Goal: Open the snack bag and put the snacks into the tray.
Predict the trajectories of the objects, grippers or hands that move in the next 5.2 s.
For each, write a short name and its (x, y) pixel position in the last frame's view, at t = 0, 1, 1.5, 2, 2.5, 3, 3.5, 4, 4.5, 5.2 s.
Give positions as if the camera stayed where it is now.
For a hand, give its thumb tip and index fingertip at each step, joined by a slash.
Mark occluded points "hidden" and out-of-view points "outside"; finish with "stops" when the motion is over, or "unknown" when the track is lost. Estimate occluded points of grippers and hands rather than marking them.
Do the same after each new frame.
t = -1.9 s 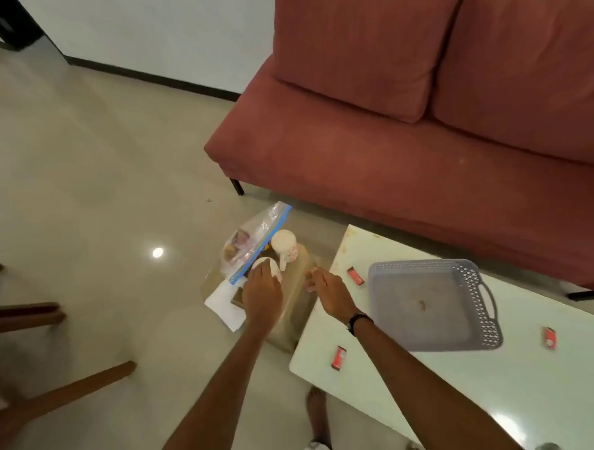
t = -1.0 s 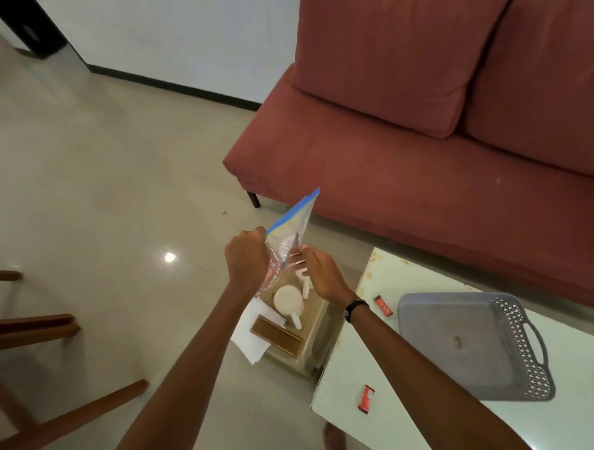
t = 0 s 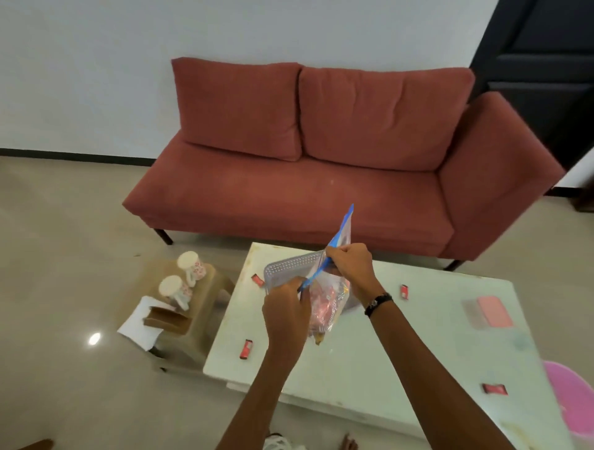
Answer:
clear zip bag with blue seal: (329, 288) (356, 344) (337, 348) (349, 337) (350, 332) (350, 326) (352, 334) (354, 333) (355, 354) (357, 349)
left hand: (312, 280)/(298, 272) (346, 306)/(347, 316) (336, 327)/(341, 334) (344, 339)/(356, 352) (346, 341)/(349, 355) (342, 336)/(348, 353) (349, 337)/(357, 355) (343, 327)/(355, 338) (350, 334)/(356, 351) (347, 313)/(356, 326)
right hand: (327, 254)/(329, 267) (340, 322)/(346, 327) (342, 338)/(351, 346) (356, 343)/(360, 354) (357, 346)/(359, 358) (356, 344)/(357, 353) (350, 346)/(347, 362) (359, 332)/(366, 348) (357, 322)/(362, 333) (369, 319)/(375, 320)

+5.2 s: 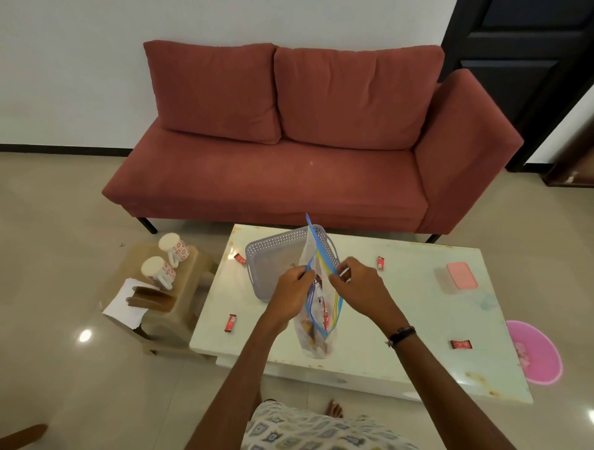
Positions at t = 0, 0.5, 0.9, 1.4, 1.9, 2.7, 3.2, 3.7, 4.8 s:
clear zip bag with blue seal: (319, 299) (312, 304) (324, 295) (316, 293) (314, 287) (282, 287) (278, 289) (271, 285) (289, 235)
red and yellow snack packet: hidden hidden hidden hidden hidden hidden hidden (290, 253) (317, 225)
left hand: (312, 269)/(320, 280) (305, 258)/(300, 261) (306, 255)/(303, 261) (280, 258)/(279, 260) (273, 263)/(274, 270) (251, 256)/(256, 270) (246, 251)/(255, 263) (247, 237)/(257, 247) (260, 223)/(266, 227)
right hand: (331, 273)/(337, 274) (311, 264)/(316, 268) (335, 257)/(339, 257) (355, 247)/(355, 250) (348, 251)/(350, 254) (269, 323)/(268, 319) (274, 341)/(269, 325) (289, 251)/(293, 243) (313, 229)/(318, 233)

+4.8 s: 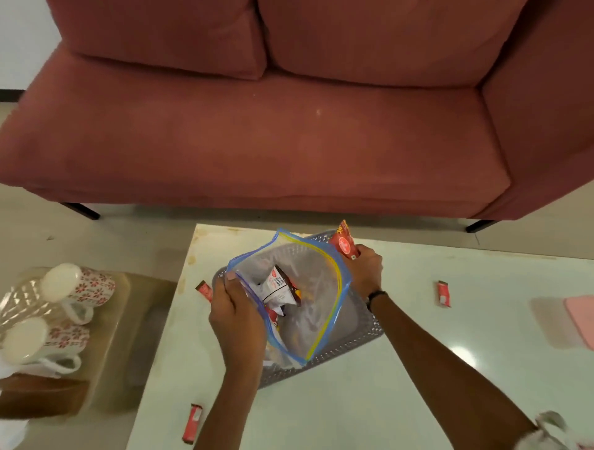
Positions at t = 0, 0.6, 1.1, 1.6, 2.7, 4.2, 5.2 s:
clear zip bag with blue seal: (295, 295) (294, 312) (290, 334) (272, 346) (274, 332) (252, 384) (272, 348)
brown salted peanuts packet: (278, 288) (278, 288) (273, 291) (274, 308) (364, 295) (374, 290) (374, 290)
red and yellow snack packet: hidden hidden hidden (271, 335) (271, 335) (254, 337) (335, 289)
left hand: (226, 276)/(242, 274) (238, 287)/(254, 293) (241, 303)/(255, 313) (224, 302)/(238, 300) (249, 313)/(247, 312) (216, 352)/(211, 354) (242, 330)/(237, 333)
right hand: (337, 250)/(346, 259) (333, 261)/(333, 261) (270, 296)/(288, 284) (293, 312)/(275, 299) (377, 310)/(355, 300) (246, 366)/(266, 325) (334, 308)/(318, 283)

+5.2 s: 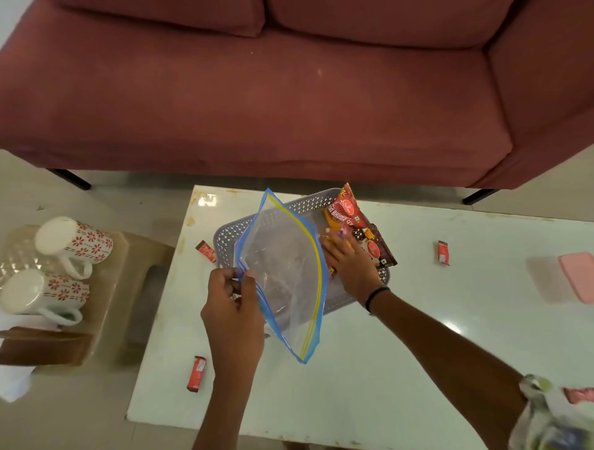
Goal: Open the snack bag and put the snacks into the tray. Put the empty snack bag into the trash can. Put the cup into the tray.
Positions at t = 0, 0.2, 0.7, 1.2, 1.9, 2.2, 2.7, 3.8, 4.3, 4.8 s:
clear zip bag with blue seal: (283, 272) (286, 271) (300, 248) (438, 270) outside outside outside outside outside hidden
left hand: (249, 266)/(244, 271) (249, 267)/(245, 272) (263, 253)/(264, 258) (378, 267)/(305, 204) outside outside outside outside (425, 350)/(431, 335) (249, 345)/(252, 335)
right hand: (336, 265)/(320, 240) (345, 262)/(326, 238) (294, 351)/(320, 268) outside/(575, 190) outside outside outside outside (501, 319)/(488, 321) (293, 310)/(286, 318)

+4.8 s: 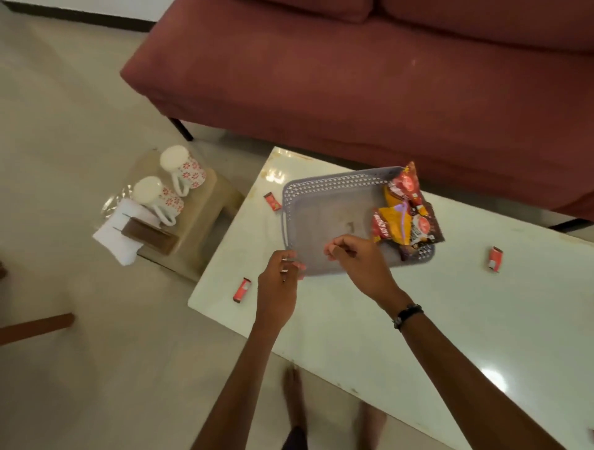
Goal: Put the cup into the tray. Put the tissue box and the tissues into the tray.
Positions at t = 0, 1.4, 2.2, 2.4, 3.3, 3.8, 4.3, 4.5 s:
white mug with red flowers: (158, 198) (153, 184) (261, 172) (310, 184) (349, 201) stops
white mug with red flowers: (183, 167) (181, 162) (304, 181) (348, 208) (360, 239) stops
left hand: (294, 262)/(297, 256) (161, 196)/(158, 199) (250, 187)/(253, 194) (294, 193)/(296, 200) (326, 204)/(326, 211) (325, 204)/(328, 208) (278, 205)/(283, 198) (216, 214)/(219, 208)
right hand: (334, 249)/(326, 253) (179, 185)/(179, 186) (276, 201)/(277, 211) (315, 219)/(313, 224) (331, 237)/(332, 236) (332, 236)/(333, 234) (313, 239)/(311, 233) (253, 225)/(247, 218)

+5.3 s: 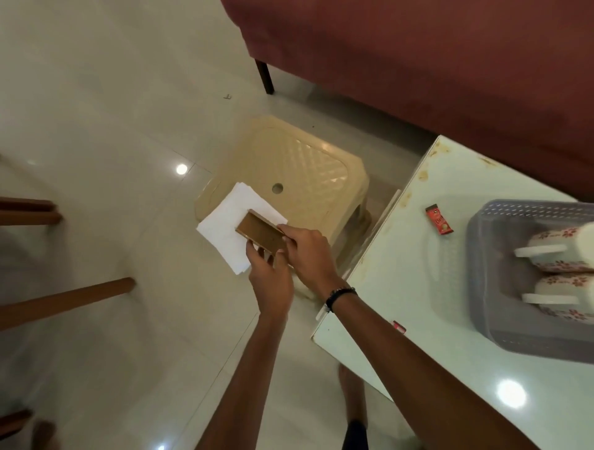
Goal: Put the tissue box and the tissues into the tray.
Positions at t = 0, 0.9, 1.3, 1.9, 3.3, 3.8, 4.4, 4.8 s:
brown wooden tissue holder: (264, 234) (507, 272) stops
stack of white tissues: (232, 225) (232, 225) (232, 225) (232, 225) (246, 230) (350, 230) (543, 277) (528, 252)
left hand: (280, 246)/(254, 230) (520, 300)/(519, 267) (511, 294)/(510, 264) (392, 261)/(383, 243) (242, 221)/(229, 207) (346, 230)/(345, 218) (546, 292)/(512, 269) (532, 273)/(510, 249)
right hand: (288, 232)/(279, 222) (535, 296)/(527, 285) (539, 289)/(526, 286) (450, 256)/(443, 240) (257, 231)/(266, 211) (378, 231)/(361, 229) (558, 289)/(572, 282) (555, 275)/(560, 268)

